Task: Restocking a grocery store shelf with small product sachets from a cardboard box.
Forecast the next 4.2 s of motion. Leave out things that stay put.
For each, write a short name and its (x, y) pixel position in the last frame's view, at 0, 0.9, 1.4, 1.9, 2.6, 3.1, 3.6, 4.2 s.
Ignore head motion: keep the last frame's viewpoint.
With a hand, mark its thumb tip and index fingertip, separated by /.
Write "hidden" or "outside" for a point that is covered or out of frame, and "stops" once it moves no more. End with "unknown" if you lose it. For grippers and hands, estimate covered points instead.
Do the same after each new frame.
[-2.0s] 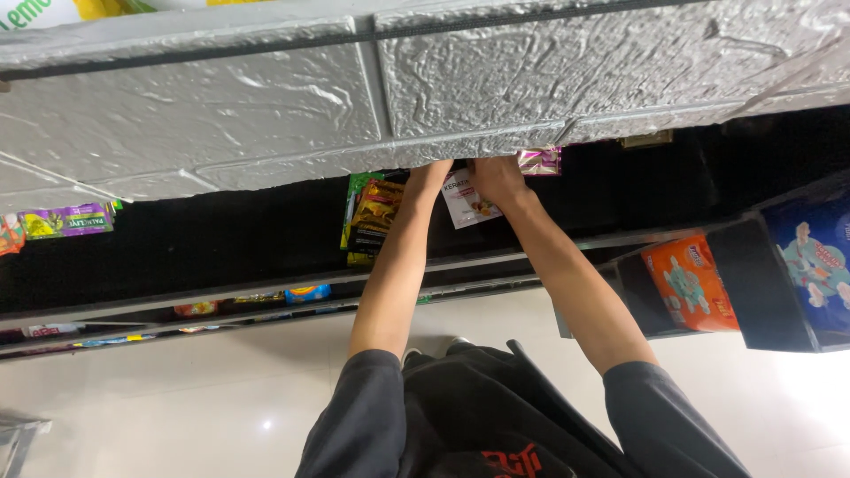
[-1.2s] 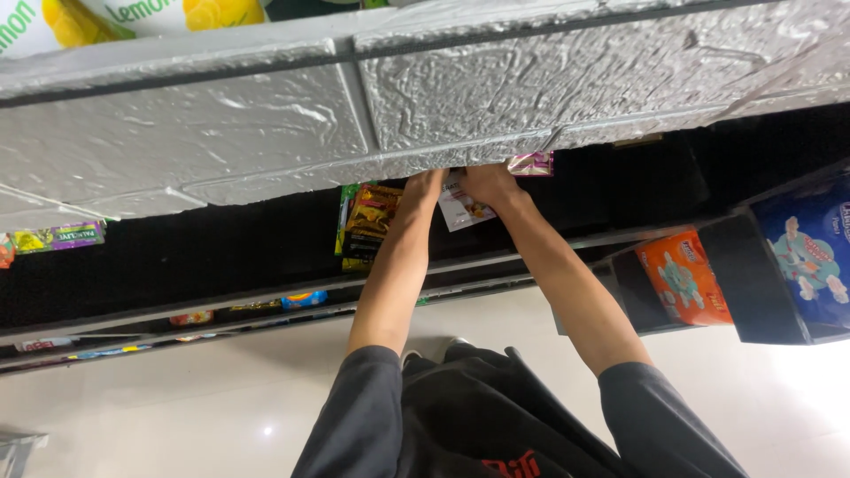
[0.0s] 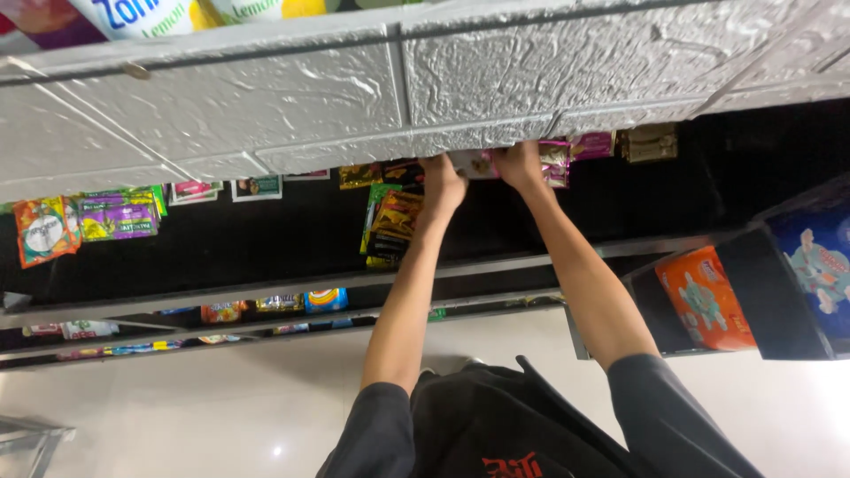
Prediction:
white and pink sachets: (474, 163) (463, 160) (459, 157) hidden hidden (486, 102) (482, 112) (478, 123)
left hand: (460, 173)/(442, 140) (491, 195)/(477, 159) (485, 194)/(473, 152) (480, 152)/(466, 135) (491, 158)/(461, 120) (496, 144)/(457, 105) (492, 150)/(461, 115) (458, 148)/(454, 126)
right hand: (489, 153)/(495, 137) (455, 159)/(464, 143) (459, 163)/(462, 146) (479, 142)/(479, 132) (430, 101)/(428, 91) (419, 80)/(418, 64) (433, 83)/(438, 60) (438, 148)/(436, 128)

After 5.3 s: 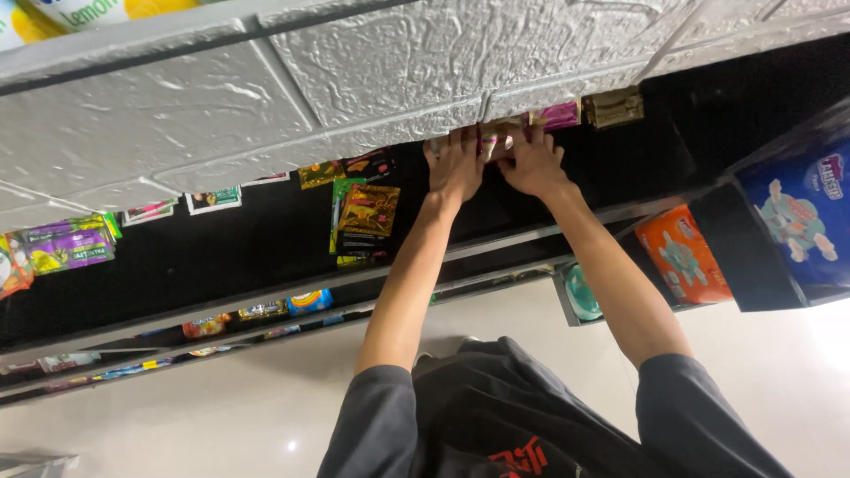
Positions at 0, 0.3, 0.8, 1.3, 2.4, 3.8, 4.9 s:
white and pink sachets: (437, 147) (433, 150) (456, 149) stops
gold foil sachet: (369, 210) (369, 210) (369, 210) (374, 190) (326, 240) (324, 248) (324, 248)
black sachet: (360, 243) (360, 243) (373, 224) (388, 203) (374, 169) hidden (408, 151)
green sachets: (341, 198) (341, 198) (341, 198) (341, 198) (295, 210) stops
left hand: (484, 151)/(471, 122) (479, 160)/(471, 133) (364, 212)/(331, 198) (377, 214)/(355, 191) (316, 225)/(273, 193) (416, 143)/(381, 119) (397, 156)/(382, 135)
right hand: (499, 167)/(511, 126) (503, 157)/(515, 124) (409, 213)/(410, 196) (386, 205)/(399, 153) (390, 154)/(389, 134) (381, 105)/(383, 94) (421, 182)/(417, 155)

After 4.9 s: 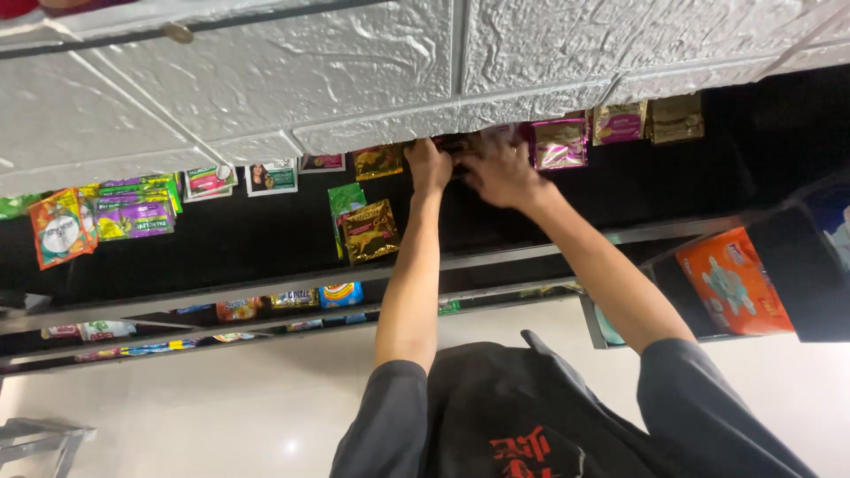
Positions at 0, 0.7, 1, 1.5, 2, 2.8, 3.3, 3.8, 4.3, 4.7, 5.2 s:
gold foil sachet: (369, 231) (369, 231) (369, 231) (369, 231) (369, 231) (353, 235) (321, 227) (389, 220) (364, 177) (382, 168) (393, 169)
black sachet: (453, 146) (453, 151) (454, 153) (452, 163) stops
left hand: (440, 152)/(427, 131) (448, 152)/(440, 138) (442, 159)/(432, 139) (449, 160)/(435, 137) (442, 176)/(436, 148) (344, 235)/(325, 228) (298, 222)/(287, 220) (358, 202)/(353, 203) (342, 166)/(338, 154) (378, 160)/(364, 135) (401, 155)/(377, 135)
right hand: (465, 174)/(463, 149) (461, 186)/(454, 148) (471, 185)/(462, 158) (467, 191)/(454, 156) (466, 198)/(460, 179) (355, 241)/(369, 207) (337, 240)/(348, 209) (406, 215)/(415, 204) (377, 171)/(377, 155) (328, 133)/(326, 109) (402, 130)/(403, 101)

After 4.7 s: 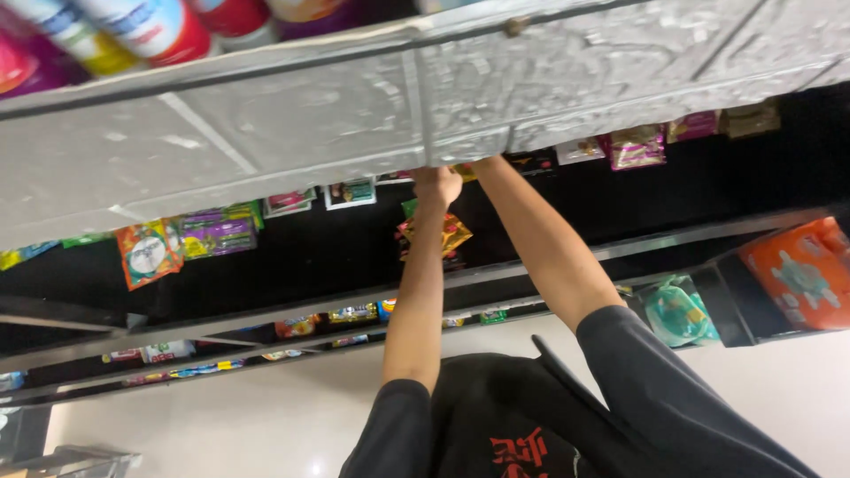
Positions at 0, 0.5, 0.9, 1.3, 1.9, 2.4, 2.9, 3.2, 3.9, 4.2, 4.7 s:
left hand: (450, 167)/(435, 143) (470, 161)/(445, 143) (471, 158)/(457, 149) (458, 163)/(451, 148) (458, 173)/(450, 154) (463, 166)/(457, 157) (456, 165)/(446, 152) (466, 170)/(460, 161) (473, 172)/(466, 161) (455, 170)/(441, 161) (436, 164)/(425, 161)
right hand: (423, 139)/(422, 116) (506, 132)/(508, 103) (425, 143)/(424, 116) (466, 152)/(467, 129) (483, 202)/(468, 179) (477, 198)/(469, 174) (474, 197)/(470, 176) (475, 198)/(472, 175) (478, 206)/(476, 177) (477, 200)/(475, 182) (472, 197)/(469, 174)

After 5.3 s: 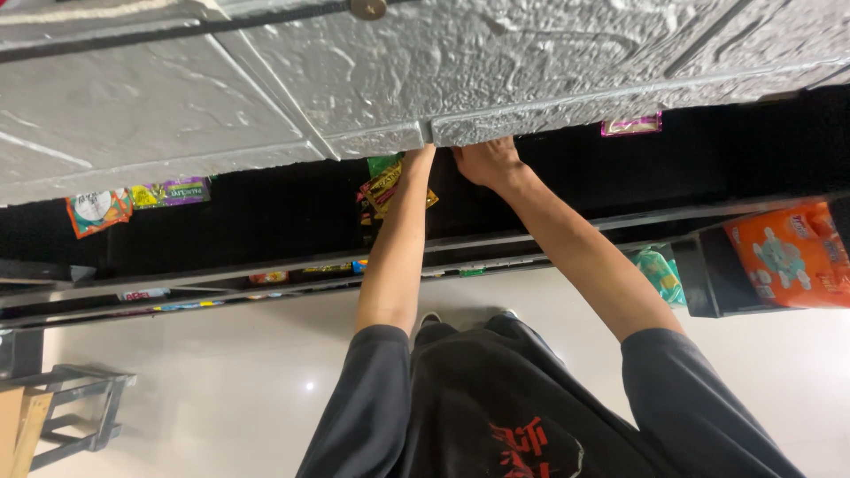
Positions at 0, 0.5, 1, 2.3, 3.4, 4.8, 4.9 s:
gold foil sachet: (388, 190) (400, 192) (454, 144) hidden hidden hidden (645, 133)
black sachet: (367, 202) (367, 202) (367, 202) (367, 202) (461, 151) (517, 125) (522, 121)
left hand: (436, 108)/(427, 95) (389, 183)/(366, 163) (420, 109)/(404, 88) (444, 114)/(436, 99) (444, 127)/(447, 134) (481, 104)/(473, 99) (490, 100)/(477, 87)
right hand: (455, 146)/(455, 118) (411, 190)/(418, 154) (481, 124)/(479, 112) (451, 146)/(456, 123) (537, 130)/(534, 105) (545, 133)/(552, 97) (546, 135)/(551, 94)

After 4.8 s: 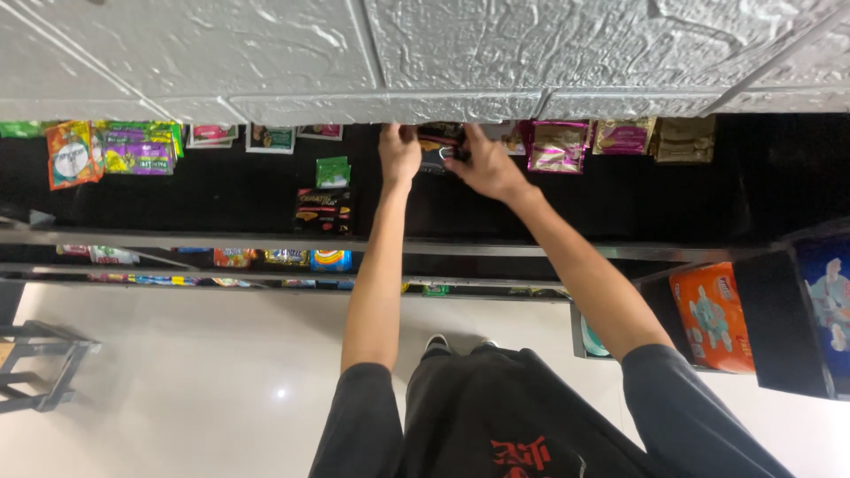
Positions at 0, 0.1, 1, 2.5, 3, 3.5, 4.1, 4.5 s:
left hand: (412, 124)/(406, 119) (423, 122)/(412, 110) (443, 150)/(434, 126) (424, 144)/(393, 126) (424, 148)/(397, 124) (424, 149)/(400, 124) (413, 149)/(393, 122) (311, 205)/(291, 198)
right hand: (452, 155)/(465, 125) (458, 158)/(464, 123) (455, 170)/(451, 138) (455, 169)/(453, 138) (456, 169)/(454, 138) (456, 170)/(454, 138) (436, 175)/(434, 143) (322, 214)/(328, 192)

